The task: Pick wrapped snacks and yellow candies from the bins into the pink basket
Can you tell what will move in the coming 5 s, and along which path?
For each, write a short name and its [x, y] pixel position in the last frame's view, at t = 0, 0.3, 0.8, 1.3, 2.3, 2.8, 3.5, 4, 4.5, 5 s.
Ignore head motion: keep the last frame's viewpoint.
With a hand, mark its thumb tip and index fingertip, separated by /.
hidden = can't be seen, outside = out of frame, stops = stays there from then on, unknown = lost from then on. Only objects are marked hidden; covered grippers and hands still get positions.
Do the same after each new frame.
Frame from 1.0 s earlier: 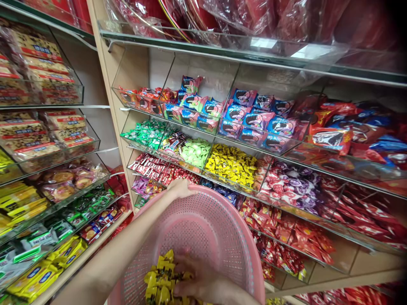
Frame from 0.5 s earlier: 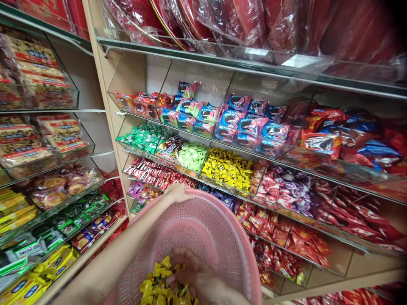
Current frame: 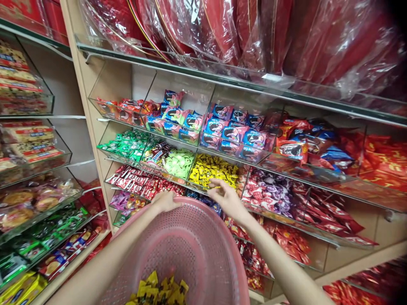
pink perforated plastic basket: [177, 269] [177, 265] [178, 263] [177, 263] [178, 267] [177, 269] [169, 292] [169, 293] [168, 295] [169, 296]
handful of yellow wrapped candies: hidden hidden hidden [223, 172] [213, 177] [214, 173] [170, 296] hidden hidden hidden
right hand: [209, 192]/[208, 182] [208, 179]/[218, 174] [208, 184]/[214, 177] [217, 175]/[217, 174] [206, 179]/[209, 175] [208, 170]/[212, 170] outside/[161, 302] [166, 272]/[162, 278] outside/[156, 302] outside/[155, 301]

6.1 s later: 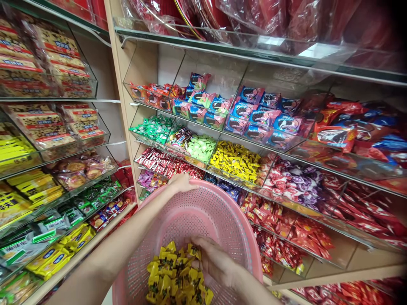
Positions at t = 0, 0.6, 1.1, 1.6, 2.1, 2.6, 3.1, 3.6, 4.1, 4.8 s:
pink perforated plastic basket: [188, 257] [189, 253] [194, 242] [195, 237] [197, 236] [197, 236] [198, 237] [197, 236] [197, 234] [194, 246]
handful of yellow wrapped candies: hidden hidden hidden hidden hidden hidden [232, 161] [234, 162] [234, 166] [242, 179]
right hand: [193, 239]/[187, 241] [168, 303]/[168, 269] [229, 164]/[234, 159] [209, 163]/[221, 163] [215, 168]/[224, 164] [219, 167]/[226, 165] [225, 162]/[229, 160] [225, 166]/[231, 162] [225, 166]/[230, 167] [237, 165]/[232, 172]

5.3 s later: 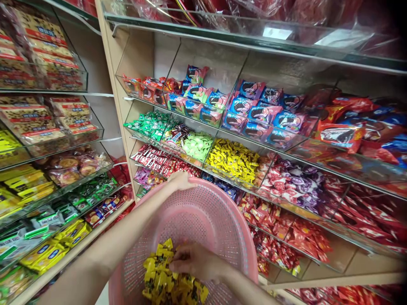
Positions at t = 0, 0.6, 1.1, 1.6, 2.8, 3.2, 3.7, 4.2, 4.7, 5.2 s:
pink perforated plastic basket: [183, 255] [183, 256] [184, 257] [184, 258] [187, 252] [190, 241] [194, 237] [203, 241] [206, 241] [196, 239]
left hand: [200, 185]/[189, 183] [199, 185]/[187, 184] [200, 185]/[188, 184] [200, 186]/[187, 183] [200, 186]/[189, 183] [198, 186]/[188, 184] [201, 187]/[190, 185] [208, 190]/[196, 189] [209, 191]/[198, 189] [203, 189]/[193, 186]
right hand: [168, 270]/[172, 274] [182, 245]/[176, 242] [169, 276]/[166, 262] [177, 263]/[177, 253] [172, 276]/[173, 267] [223, 175]/[224, 171] [215, 165]/[230, 164] unknown

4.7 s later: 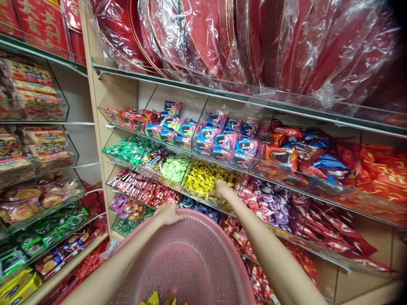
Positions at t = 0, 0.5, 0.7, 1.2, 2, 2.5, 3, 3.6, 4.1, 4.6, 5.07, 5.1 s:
pink perforated plastic basket: [182, 281] [170, 280] [163, 283] [152, 299] [160, 302] [160, 302] [159, 301] outside [158, 304] [158, 299] [162, 290] [162, 289]
handful of yellow wrapped candies: hidden [220, 182] [223, 180] [170, 224] [152, 287] [150, 295] hidden hidden hidden hidden hidden hidden
left hand: [186, 217]/[176, 216] [181, 215]/[172, 212] [177, 216]/[167, 213] [176, 215]/[167, 213] [175, 211]/[165, 209] [173, 210]/[164, 209] [174, 210]/[163, 209] [174, 211]/[164, 209] [174, 211]/[164, 209] [175, 210]/[165, 209] stops
right hand: [204, 197]/[212, 187] [210, 185]/[217, 180] [211, 178]/[219, 176] [167, 223]/[173, 221] [135, 287]/[139, 288] outside [147, 277]/[144, 289] outside [146, 297]/[147, 282] [147, 286]/outside [203, 187]/[211, 190] [202, 187]/[213, 189]

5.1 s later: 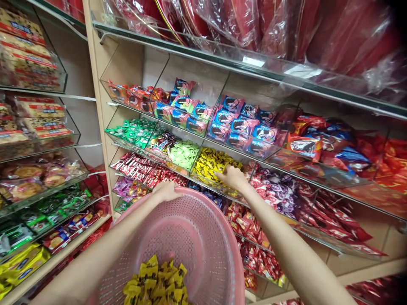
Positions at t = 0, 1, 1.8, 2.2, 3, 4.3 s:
pink perforated plastic basket: [173, 264] [171, 264] [169, 265] [167, 269] [168, 277] [170, 280]
handful of yellow wrapped candies: hidden hidden [223, 179] [230, 174] [171, 256] hidden
right hand: [213, 173]/[222, 176] [215, 183]/[219, 182] [214, 180]/[219, 181] [215, 172]/[220, 176] [152, 268]/[151, 267] [151, 264]/[151, 282]

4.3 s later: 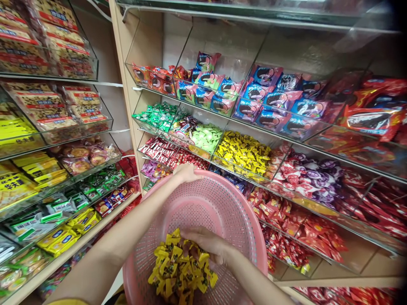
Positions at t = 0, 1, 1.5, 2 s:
right hand: [180, 230]/[181, 244] [192, 217]/[188, 233] [188, 246]/[186, 237] [189, 227]/[180, 230]

